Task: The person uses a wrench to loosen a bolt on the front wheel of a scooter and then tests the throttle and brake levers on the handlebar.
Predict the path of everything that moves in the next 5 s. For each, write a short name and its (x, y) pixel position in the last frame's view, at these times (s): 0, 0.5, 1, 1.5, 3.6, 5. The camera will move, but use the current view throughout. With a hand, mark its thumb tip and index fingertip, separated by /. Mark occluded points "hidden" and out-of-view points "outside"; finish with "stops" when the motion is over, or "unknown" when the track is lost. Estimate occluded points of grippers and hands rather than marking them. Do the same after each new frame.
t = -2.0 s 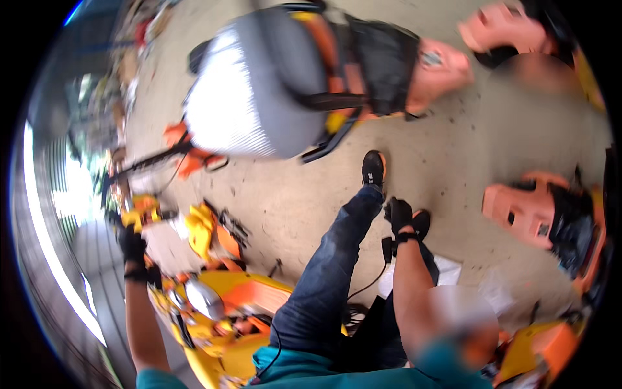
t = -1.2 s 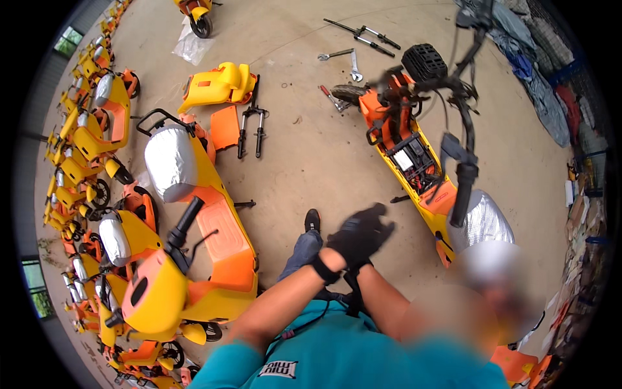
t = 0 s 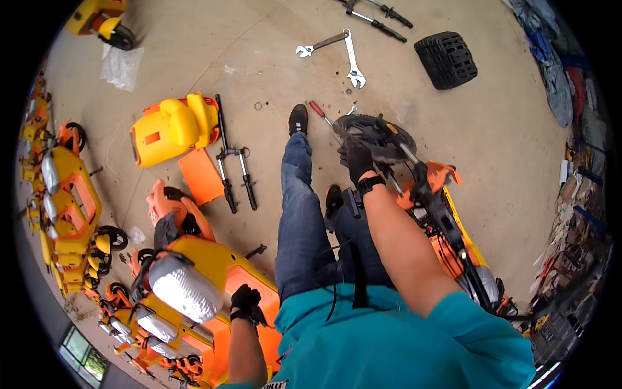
small silver combination wrench: (351, 111) (351, 111) (343, 115) (305, 71) (352, 335) (449, 278)
left hand: (255, 296)/(253, 296) (218, 222)/(221, 226) (216, 199)/(217, 203) (265, 119)/(270, 111) (363, 258)/(362, 248) (445, 286)/(447, 282)
right hand: (345, 142)/(343, 146) (356, 117)/(360, 118) (357, 123)/(359, 123) (309, 92)/(306, 94) (338, 327)/(337, 326) (442, 272)/(438, 271)

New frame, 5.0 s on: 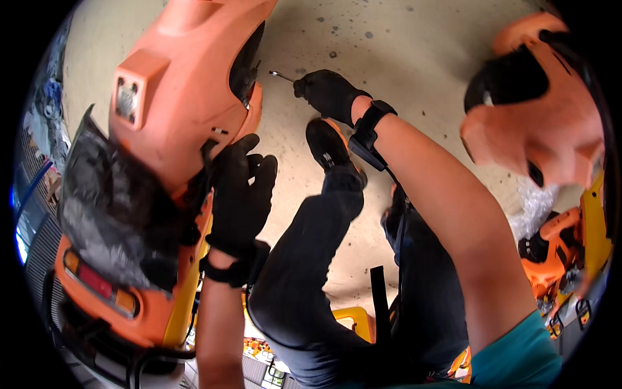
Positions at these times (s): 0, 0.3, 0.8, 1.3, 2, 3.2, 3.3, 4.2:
small silver combination wrench: (286, 79) (274, 76) (266, 71) (258, 70) hidden (260, 59) stops
left hand: (269, 165)/(257, 149) (260, 157)/(248, 129) (257, 163)/(237, 150) (254, 161)/(231, 146) (242, 155)/(235, 145) (242, 151)/(236, 144) stops
right hand: (299, 88)/(305, 98) (281, 79)/(291, 94) (271, 70)/(287, 80) (261, 68)/(271, 73) (259, 67)/(266, 66) (268, 45)/(263, 51) (280, 40)/(279, 49) (263, 38)/(268, 43)

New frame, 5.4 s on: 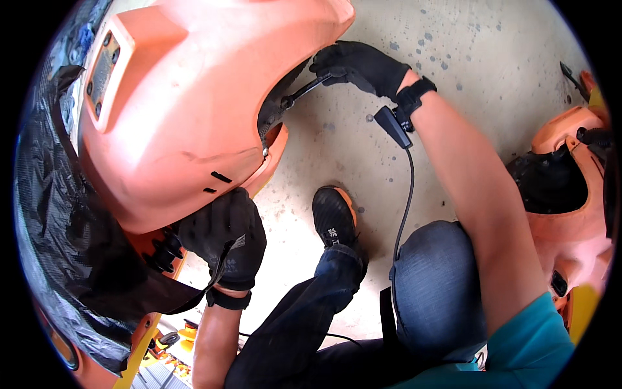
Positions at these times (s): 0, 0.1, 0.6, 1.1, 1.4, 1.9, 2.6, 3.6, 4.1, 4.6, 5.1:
small silver combination wrench: (307, 88) (302, 88) (298, 91) (288, 98) (289, 104) (283, 123) (281, 124) (302, 105) (299, 95) (292, 99) (297, 101)
right hand: (322, 59)/(309, 62) (328, 63)/(313, 58) (320, 65)/(312, 69) (298, 66)/(299, 73) (300, 70)/(294, 73) (278, 76)/(267, 71) (267, 73)/(252, 69) (296, 61)/(298, 71) (297, 62)/(296, 70) (297, 64)/(298, 74) (294, 58)/(298, 70)

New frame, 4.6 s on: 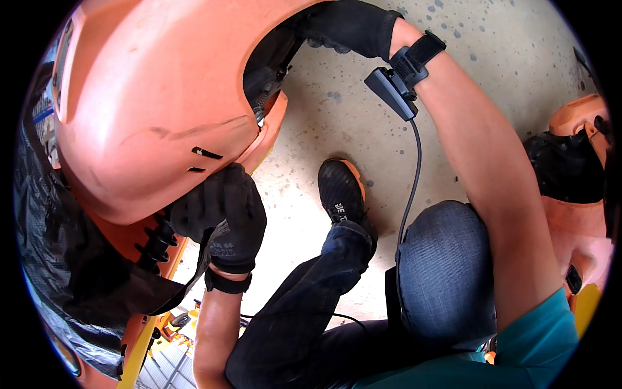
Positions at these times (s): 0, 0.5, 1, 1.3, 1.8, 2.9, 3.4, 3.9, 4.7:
small silver combination wrench: (291, 54) (294, 54) (315, 55) (339, 96) stops
left hand: (241, 176)/(238, 172) (240, 177)/(237, 172) (240, 178)/(236, 172) (287, 229)/(288, 213) (257, 132)/(271, 121) (245, 116)/(253, 98) unknown
right hand: (301, 27)/(303, 37) (297, 21)/(302, 33) (332, 41)/(336, 53) (354, 82)/(357, 82) (309, 81)/(308, 72) (286, 88)/(288, 92) (276, 75)/(288, 88) (276, 73)/(287, 84) (279, 74)/(287, 81)

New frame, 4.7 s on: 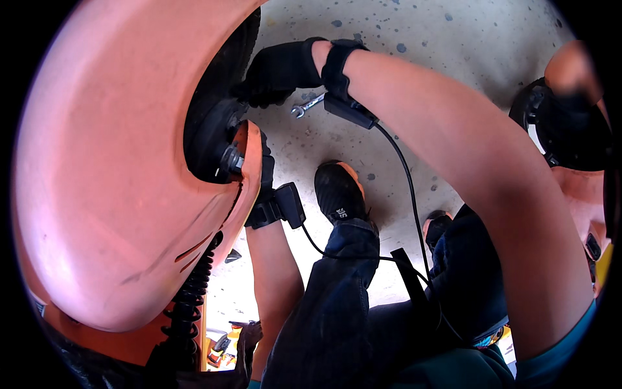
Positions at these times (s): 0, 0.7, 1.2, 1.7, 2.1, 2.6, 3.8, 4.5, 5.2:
small silver combination wrench: (312, 103) (312, 103) (312, 103) (312, 103) (312, 103) (312, 103) (312, 103) (312, 103) (357, 86)
right hand: (238, 96)/(250, 99) (238, 95)/(246, 98) (239, 90)/(244, 94) (250, 98)/(248, 94) (249, 94)/(256, 94) (248, 66)/(262, 84) (253, 88)/(246, 90) (281, 74)/(289, 72) (350, 99)/(349, 103)

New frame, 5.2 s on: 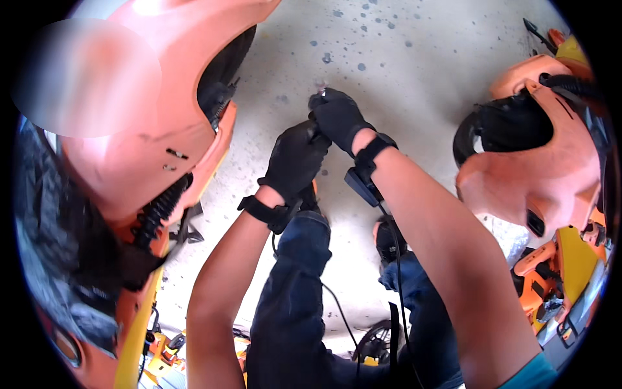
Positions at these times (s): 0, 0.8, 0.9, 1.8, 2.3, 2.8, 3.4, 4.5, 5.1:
small silver combination wrench: (322, 92) (446, 377) outside hidden hidden hidden hidden hidden hidden
right hand: (315, 102)/(314, 106) (424, 346)/(402, 327) outside/(381, 374) unknown

